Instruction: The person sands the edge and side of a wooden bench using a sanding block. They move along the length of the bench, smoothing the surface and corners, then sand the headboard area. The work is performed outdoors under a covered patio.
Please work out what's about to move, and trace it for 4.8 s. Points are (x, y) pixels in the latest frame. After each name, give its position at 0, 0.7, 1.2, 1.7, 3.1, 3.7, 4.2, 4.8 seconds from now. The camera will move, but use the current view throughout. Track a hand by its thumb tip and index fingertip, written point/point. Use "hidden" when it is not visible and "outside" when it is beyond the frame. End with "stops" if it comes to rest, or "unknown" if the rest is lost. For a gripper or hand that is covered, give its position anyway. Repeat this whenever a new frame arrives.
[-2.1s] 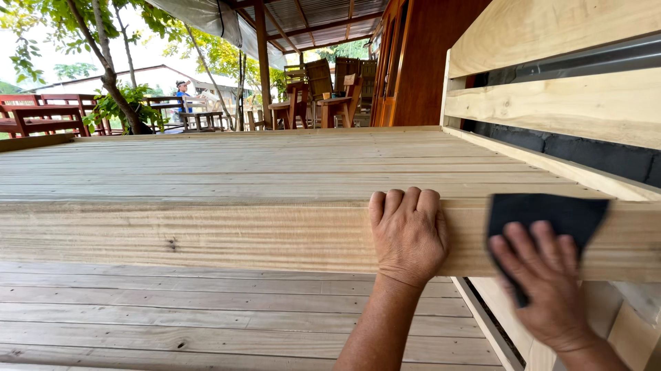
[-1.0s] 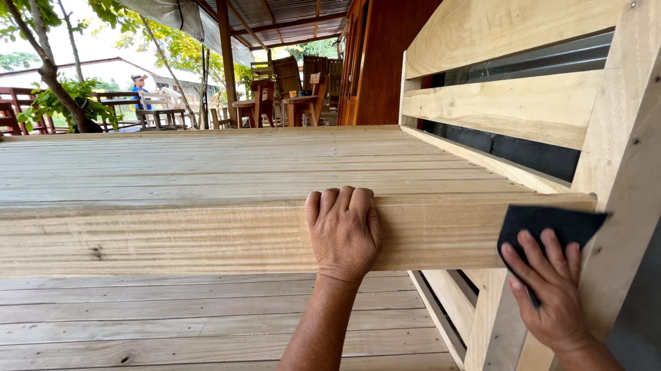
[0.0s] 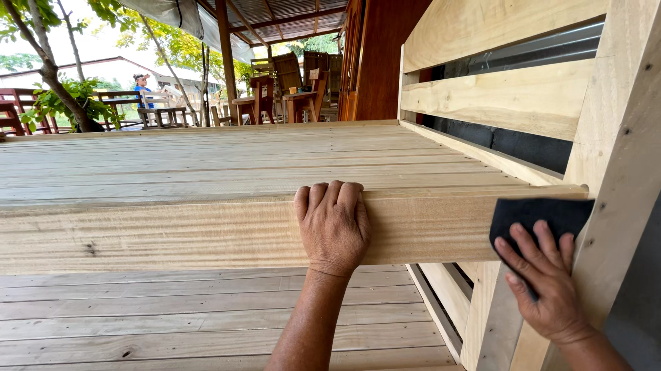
black sandpaper sheet: (538, 229) (555, 195) (549, 210) (529, 213) (521, 175) (479, 178) (634, 256) (622, 193)
left hand: (355, 196)/(356, 194) (354, 197)/(355, 193) (352, 196)/(354, 191) (350, 204)/(353, 190) (350, 187)/(340, 199) (350, 189)/(341, 200) (364, 189)/(356, 198) (565, 215)/(543, 196)
right hand: (506, 270)/(498, 240) (503, 235)/(506, 204) (493, 239)/(502, 207) (465, 247)/(479, 214) (473, 205)/(478, 169) (439, 231)/(439, 191) (554, 297)/(574, 261) (564, 232)/(576, 195)

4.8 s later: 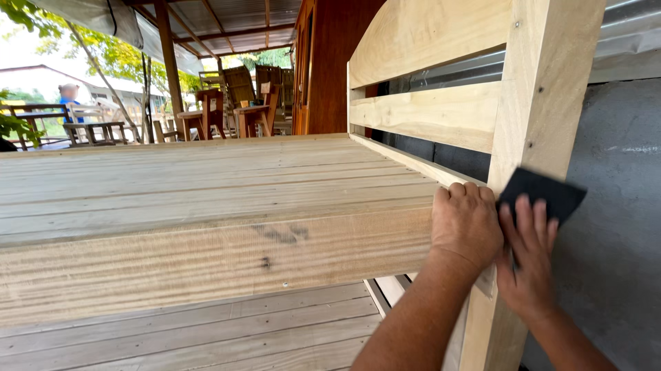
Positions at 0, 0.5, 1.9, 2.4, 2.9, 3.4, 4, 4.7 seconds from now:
black sandpaper sheet: (539, 200) (533, 159) (569, 83) outside outside outside outside outside
left hand: (495, 222)/(476, 206) (485, 205)/(470, 200) (508, 43)/(463, 37) outside outside outside outside outside
right hand: (496, 239)/(503, 203) (490, 197)/(501, 157) (518, 122)/(527, 92) outside outside outside outside outside

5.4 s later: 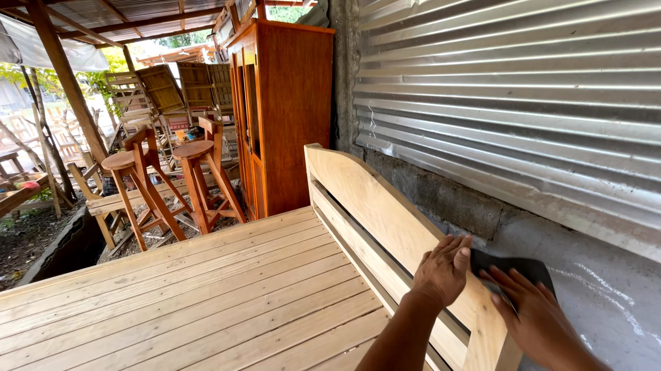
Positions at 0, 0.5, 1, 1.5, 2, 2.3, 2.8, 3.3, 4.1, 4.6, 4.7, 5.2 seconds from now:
black sandpaper sheet: (511, 276) (501, 263) (506, 243) (450, 221) (399, 226) (371, 202) (368, 176) (365, 180) (343, 167) (348, 166) (362, 180) (357, 193)
left hand: (466, 246)/(467, 236) (473, 246)/(468, 237) (440, 227)/(425, 217) (431, 238)/(439, 229) (400, 255)/(392, 228) (388, 200)/(376, 190) (377, 182)/(367, 170) (383, 185)/(383, 174) (359, 161)/(352, 157) (357, 167)/(352, 159) (371, 187)/(361, 176) (365, 197)/(356, 190)
right hand: (493, 296)/(485, 272) (487, 278)/(477, 256) (515, 251)/(503, 235) (475, 215)/(471, 210) (396, 197)/(397, 184) (387, 185)/(383, 178) (376, 166)/(382, 156) (381, 161)/(390, 152) (382, 159)/(383, 156) (379, 162)/(374, 169) (379, 163)/(372, 172) (377, 165)/(369, 176)

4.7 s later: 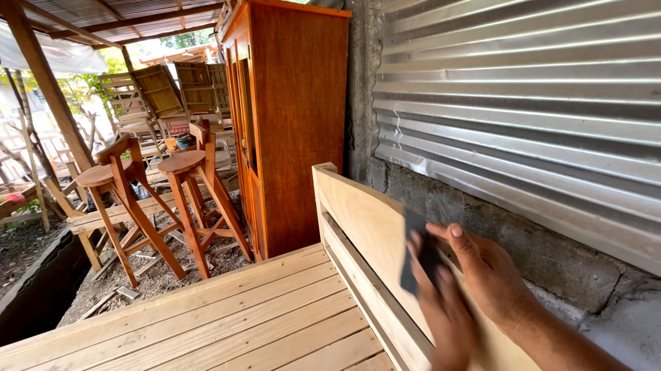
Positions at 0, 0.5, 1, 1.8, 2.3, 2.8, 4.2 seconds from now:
black sandpaper sheet: (417, 250) (403, 263) (396, 274) (388, 250) (406, 242) (423, 235) outside
left hand: (438, 269)/(415, 242) (418, 275)/(398, 254) (409, 282)/(402, 275) (400, 259)/(388, 246) (420, 261)/(404, 238) (439, 254)/(422, 231) outside
right hand: (461, 228)/(433, 232) (453, 230)/(427, 238) (451, 232)/(426, 241) (454, 227)/(432, 241) (459, 229)/(435, 226) (500, 220)/(478, 208) outside/(612, 287)

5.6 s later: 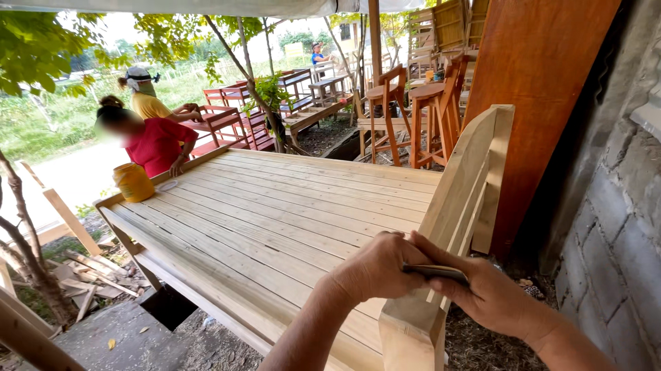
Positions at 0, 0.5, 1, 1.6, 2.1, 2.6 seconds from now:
black sandpaper sheet: (434, 272) (418, 255) (411, 282) (426, 299) (430, 286) (389, 299)
left hand: (422, 281)/(420, 278) (389, 214)/(397, 207) (377, 203)/(386, 201) (409, 239)/(411, 238) (441, 325)/(445, 257) (426, 320)/(435, 302)
right hand: (433, 290)/(423, 242) (412, 297)/(400, 268) (397, 328)/(384, 300) (420, 341)/(401, 311) (419, 300)/(417, 293) (416, 191)/(394, 207)

